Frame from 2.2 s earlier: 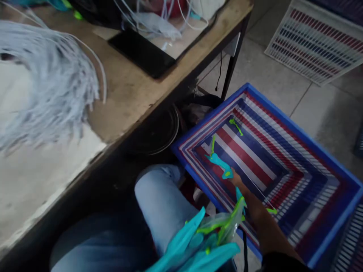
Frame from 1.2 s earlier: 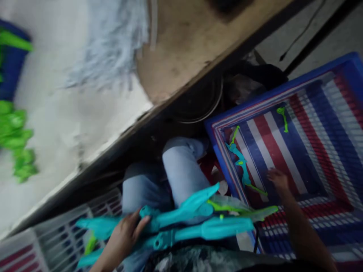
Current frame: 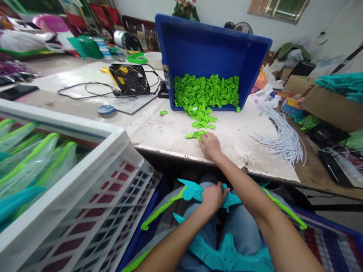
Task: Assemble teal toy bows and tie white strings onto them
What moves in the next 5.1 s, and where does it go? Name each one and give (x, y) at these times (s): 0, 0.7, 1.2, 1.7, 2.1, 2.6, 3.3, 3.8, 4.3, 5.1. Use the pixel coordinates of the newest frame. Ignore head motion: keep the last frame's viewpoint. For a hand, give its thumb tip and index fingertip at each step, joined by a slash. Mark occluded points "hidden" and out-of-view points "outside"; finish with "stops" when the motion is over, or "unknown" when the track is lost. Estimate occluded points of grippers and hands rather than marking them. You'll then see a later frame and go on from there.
teal toy bow with green tips: (225, 196) (227, 195) (229, 191) (229, 191) (229, 190) (230, 191) (229, 200) stops
small green plastic cap: (201, 138) (231, 157) (232, 196) (230, 193) (229, 197) (229, 196) hidden hidden hidden hidden
small green plastic cap: hidden hidden hidden hidden hidden hidden (211, 145) (218, 152) (231, 199) (229, 198)
left hand: (227, 189)/(220, 187) (225, 200)/(228, 192) (229, 189)/(229, 188) (232, 196)/(226, 189) (232, 194)/(226, 189) (230, 195)/(226, 188) (227, 215)/(236, 200) (230, 208)/(234, 194) (230, 193)/(229, 192) (232, 194)/(228, 191)
right hand: (201, 142)/(202, 138) (232, 157)/(227, 155) (234, 204)/(230, 197) (230, 197)/(232, 192) (229, 197)/(230, 184) (229, 196)/(232, 183) (211, 146)/(208, 144) (217, 154)/(215, 152) (232, 204)/(229, 199) (227, 204)/(227, 186)

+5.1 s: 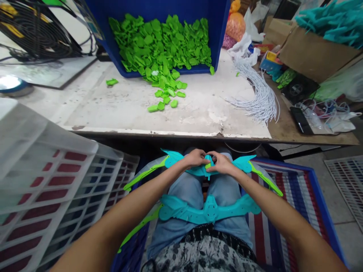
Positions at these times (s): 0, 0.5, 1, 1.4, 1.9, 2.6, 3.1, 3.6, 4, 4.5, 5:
small green plastic cap: hidden hidden hidden hidden (204, 123) (213, 211) (212, 212) (212, 211) (212, 208) hidden hidden
small green plastic cap: hidden hidden hidden hidden hidden hidden hidden hidden (162, 103) (202, 125) (207, 163)
left hand: (210, 161)/(207, 159) (208, 178)/(212, 161) (203, 170)/(213, 158) (206, 180)/(213, 161) (210, 231)/(211, 195) (215, 207)/(218, 203) (217, 209)/(215, 202) (211, 221)/(211, 200) (213, 234)/(212, 192) (212, 199)/(208, 198) unknown
right hand: (207, 170)/(206, 154) (226, 146)/(222, 143) (267, 122)/(266, 124) (185, 109)/(185, 105) (202, 124)/(201, 123) (215, 219)/(209, 211) (211, 213)/(213, 198) (198, 171)/(194, 168) (161, 106)/(158, 107) (203, 120)/(201, 118) (207, 168)/(204, 162)

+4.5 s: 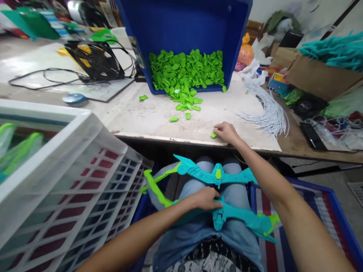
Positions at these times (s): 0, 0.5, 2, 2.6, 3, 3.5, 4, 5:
teal toy bow with green tips: (220, 215) hidden (218, 213) (216, 203) (219, 222) stops
small green plastic cap: hidden hidden hidden (215, 202) (218, 219) stops
small green plastic cap: (214, 135) (218, 171) hidden hidden hidden hidden hidden hidden
white string: hidden hidden hidden hidden (277, 138) (293, 176) (294, 175) (276, 167)
white string: hidden hidden hidden hidden (280, 139) (301, 177) (294, 155) (285, 151)
right hand: (215, 131)/(214, 130) (218, 175)/(215, 170) (211, 223)/(219, 203) (278, 131)/(281, 132) (276, 138)/(280, 139) (314, 219)/(312, 219) (298, 201)/(294, 202) (294, 205)/(289, 204)

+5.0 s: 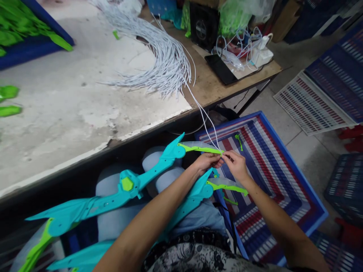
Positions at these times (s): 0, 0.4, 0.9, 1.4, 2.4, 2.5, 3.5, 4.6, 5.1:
teal toy bow with green tips: (162, 233) (162, 233) (162, 233) (162, 233) (155, 225) (155, 224) (169, 212) (154, 227) (138, 255)
white string: (205, 125) (213, 125) (194, 150) (165, 190) (158, 197) stops
white string: (199, 104) (211, 98) (210, 102) (220, 127) (246, 196) (247, 197) outside outside outside
left hand: (224, 157)/(222, 159) (217, 158)/(214, 161) unknown
right hand: (224, 156)/(222, 157) (223, 150)/(224, 151) (224, 151)/(225, 152) (253, 184)/(254, 183) (248, 197)/(248, 194) (248, 197)/(249, 189) (134, 259)/(114, 255) (128, 262)/(127, 241) (129, 270)/(128, 243)

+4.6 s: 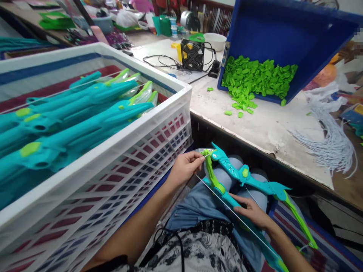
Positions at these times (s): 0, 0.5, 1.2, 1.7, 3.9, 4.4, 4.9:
teal toy bow with green tips: (238, 209) (235, 212) (225, 213) (219, 197) (248, 219) (237, 207) (234, 210)
white string: (235, 214) (235, 217) (220, 210) (220, 144) hidden (232, 217) (217, 221)
left hand: (208, 158)/(205, 162) (207, 158)/(203, 152) (201, 163)/(198, 162) (207, 164)/(213, 163) unknown
right hand: (233, 208)/(225, 194) (230, 211)/(224, 196) (200, 163)/(200, 167) (235, 126)/(237, 127) (188, 152)/(184, 151) (207, 154)/(204, 158) (197, 165)/(195, 169)

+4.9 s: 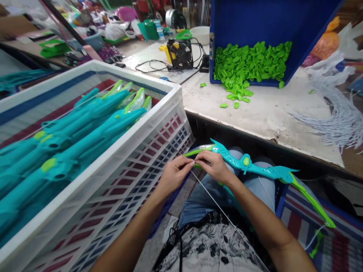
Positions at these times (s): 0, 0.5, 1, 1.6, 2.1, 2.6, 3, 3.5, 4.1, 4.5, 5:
teal toy bow with green tips: (246, 163) (246, 163) (246, 163) (246, 163) (250, 163) (249, 163) (254, 173) (250, 173) (251, 175) stops
teal toy bow with green tips: (235, 198) (248, 211) stops
white string: (267, 196) hidden hidden (300, 204) (306, 178) (281, 171) (265, 166) (244, 165) (248, 167) (249, 169) (246, 167)
white string: (221, 210) (206, 218) (204, 209) stops
left hand: (196, 163)/(197, 164) (179, 183)/(182, 181) unknown
right hand: (195, 160)/(194, 164) (190, 174)/(192, 176) (288, 203)/(282, 199) (300, 206)/(294, 210) (277, 183)/(271, 183) (234, 163)/(228, 151) (246, 172)/(235, 162) (247, 175)/(236, 165) (245, 176)/(236, 166) (238, 156)/(233, 150) (214, 130)/(215, 133)

